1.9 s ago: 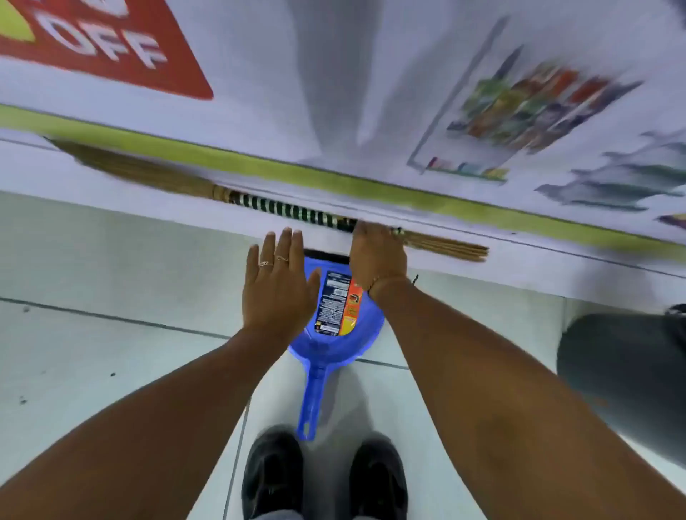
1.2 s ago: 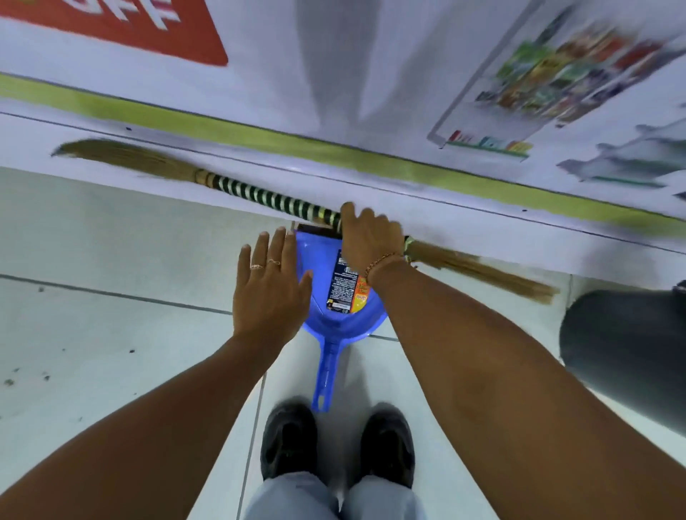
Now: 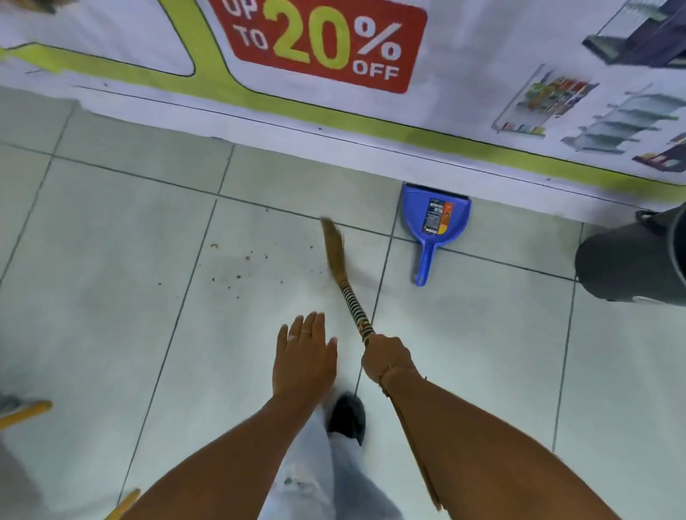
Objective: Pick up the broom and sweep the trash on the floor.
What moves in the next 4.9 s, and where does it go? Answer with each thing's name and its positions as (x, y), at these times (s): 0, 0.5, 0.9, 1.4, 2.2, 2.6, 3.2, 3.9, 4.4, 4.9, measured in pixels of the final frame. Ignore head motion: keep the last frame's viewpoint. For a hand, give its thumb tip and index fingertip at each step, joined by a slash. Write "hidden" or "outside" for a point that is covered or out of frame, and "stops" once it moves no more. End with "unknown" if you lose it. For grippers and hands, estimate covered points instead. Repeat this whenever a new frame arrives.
grass broom with striped handle: (358, 315) (291, 336) (284, 393) (211, 378) (256, 242) (251, 271) (228, 354) (138, 377) (86, 437) (119, 402)
left hand: (328, 339)/(315, 315) (251, 365)/(238, 335) (195, 409)/(196, 367) (132, 424)/(129, 390) (176, 278)/(168, 256) (196, 277)/(188, 252) (85, 382)/(94, 346) (31, 438)/(40, 404) (15, 438)/(25, 407) (21, 434)/(37, 400)
right hand: (365, 344)/(368, 344) (296, 375)/(304, 359) (277, 427)/(286, 424) (203, 414)/(217, 407) (259, 268)/(271, 266) (263, 304)/(272, 299) (214, 409)/(231, 396) (117, 437)/(145, 411) (85, 471)/(106, 453) (110, 443)/(131, 430)

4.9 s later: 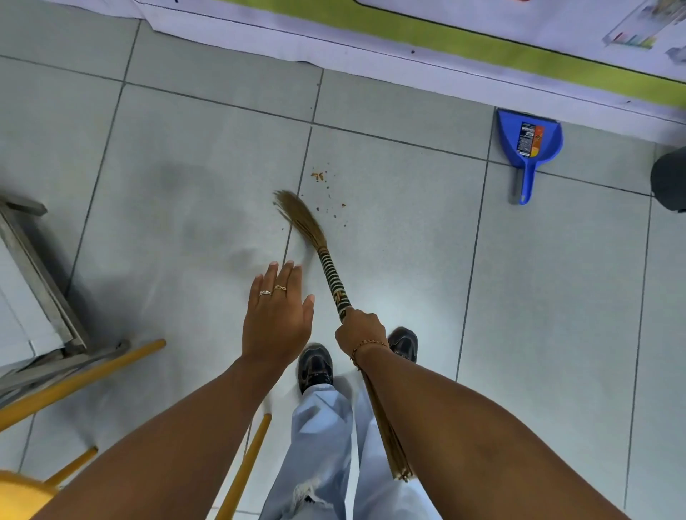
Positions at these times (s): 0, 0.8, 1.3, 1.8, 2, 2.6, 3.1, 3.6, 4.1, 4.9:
grass broom with striped handle: (337, 288) (329, 260) (377, 275) (340, 280) (338, 261) (408, 155) (408, 147) (427, 164) (439, 168) (420, 216)
left hand: (308, 295)/(292, 275) (308, 301)/(294, 278) (307, 291)/(291, 274) (297, 300)/(281, 276) (281, 295)/(265, 274) (341, 182)/(322, 172) (366, 136)/(346, 123) (375, 149)/(356, 134) (370, 168)/(349, 152) (331, 204)/(315, 187)
right hand: (346, 322)/(347, 316) (330, 286)/(335, 288) (373, 326)/(375, 313) (337, 310)/(339, 315) (335, 295)/(334, 297) (416, 184)/(418, 187) (442, 165)/(433, 167) (483, 187)/(461, 180) (474, 193)/(464, 193) (470, 269)/(449, 249)

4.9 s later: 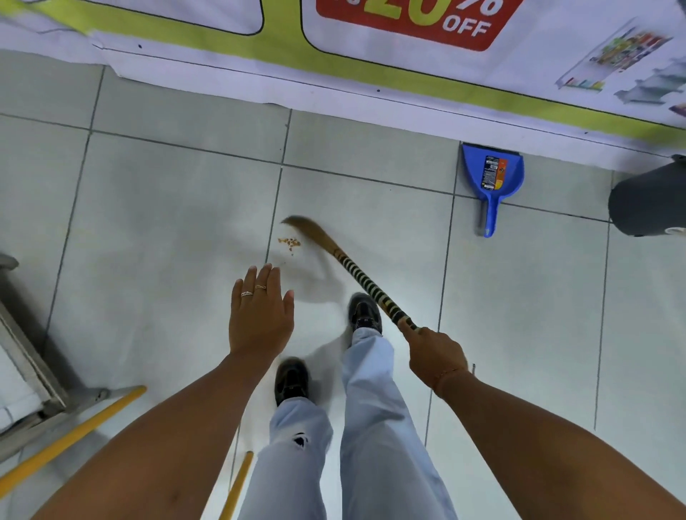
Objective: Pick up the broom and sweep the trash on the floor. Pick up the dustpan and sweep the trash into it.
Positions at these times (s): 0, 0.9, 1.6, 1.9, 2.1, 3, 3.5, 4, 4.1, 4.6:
grass broom with striped handle: (372, 289) (309, 338) (318, 291) (330, 311) (347, 319) (326, 342) (403, 277) (611, 224) (633, 207) (545, 232)
left hand: (282, 298)/(267, 278) (244, 350)/(232, 326) (249, 333)/(237, 310) (249, 338)/(237, 315) (251, 350)/(240, 326) (261, 358)/(248, 337) (351, 305)/(340, 280) (541, 221)/(518, 206) (567, 205)/(544, 193) (516, 217)/(494, 212)
right hand: (416, 345)/(400, 320) (312, 386)/(313, 371) (327, 315)/(334, 308) (356, 345)/(352, 330) (383, 384)/(371, 354) (342, 401)/(339, 375) (402, 336)/(413, 328) (610, 265)/(607, 273) (623, 243)/(613, 259) (538, 256)/(539, 261)

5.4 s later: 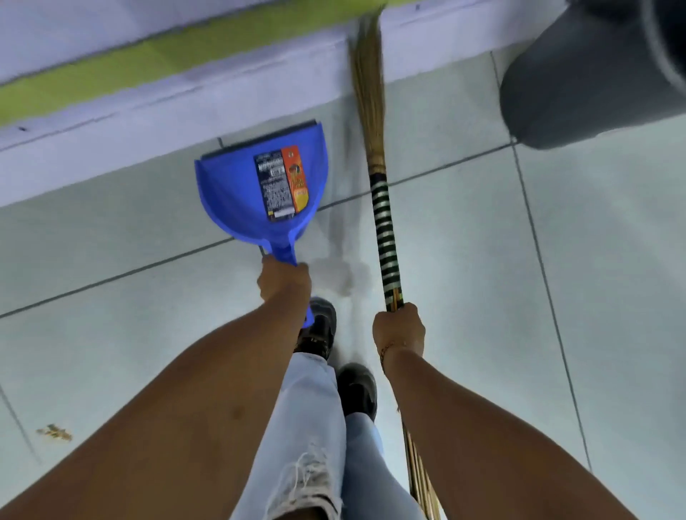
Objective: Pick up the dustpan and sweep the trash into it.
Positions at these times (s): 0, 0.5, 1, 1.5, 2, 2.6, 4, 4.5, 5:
grass broom with striped handle: (389, 268) (316, 405) outside outside outside outside outside outside outside
blue plastic dustpan: (268, 193) (159, 318) outside outside outside (61, 496) (66, 507) outside outside
left hand: (296, 267)/(278, 265) (156, 478)/(124, 452) outside outside outside outside outside outside outside
right hand: (392, 323)/(395, 314) (337, 498)/(345, 460) outside outside outside outside outside outside outside

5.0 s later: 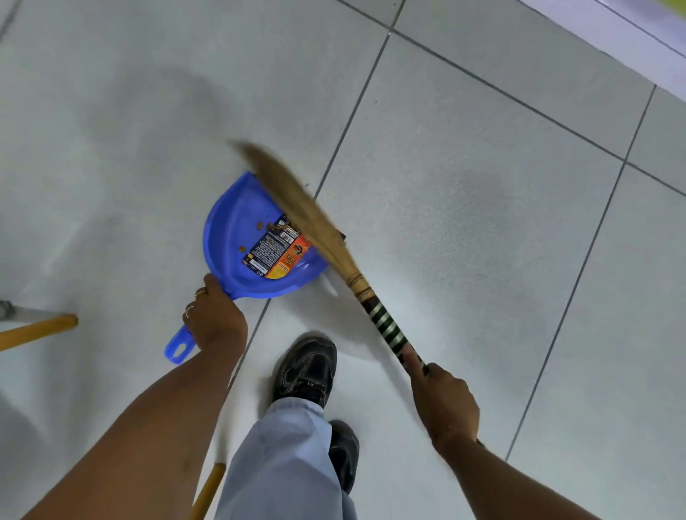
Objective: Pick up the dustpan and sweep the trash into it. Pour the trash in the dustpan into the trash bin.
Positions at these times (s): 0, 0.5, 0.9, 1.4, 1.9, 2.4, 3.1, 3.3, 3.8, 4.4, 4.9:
grass broom with striped handle: (420, 372) (603, 384) hidden hidden hidden outside outside outside outside outside outside
blue plastic dustpan: (264, 244) (330, 118) hidden hidden hidden outside outside outside outside outside outside
left hand: (220, 312)/(208, 284) (278, 299)/(245, 256) unknown
right hand: (414, 346)/(423, 392) (575, 363)/(576, 376) unknown

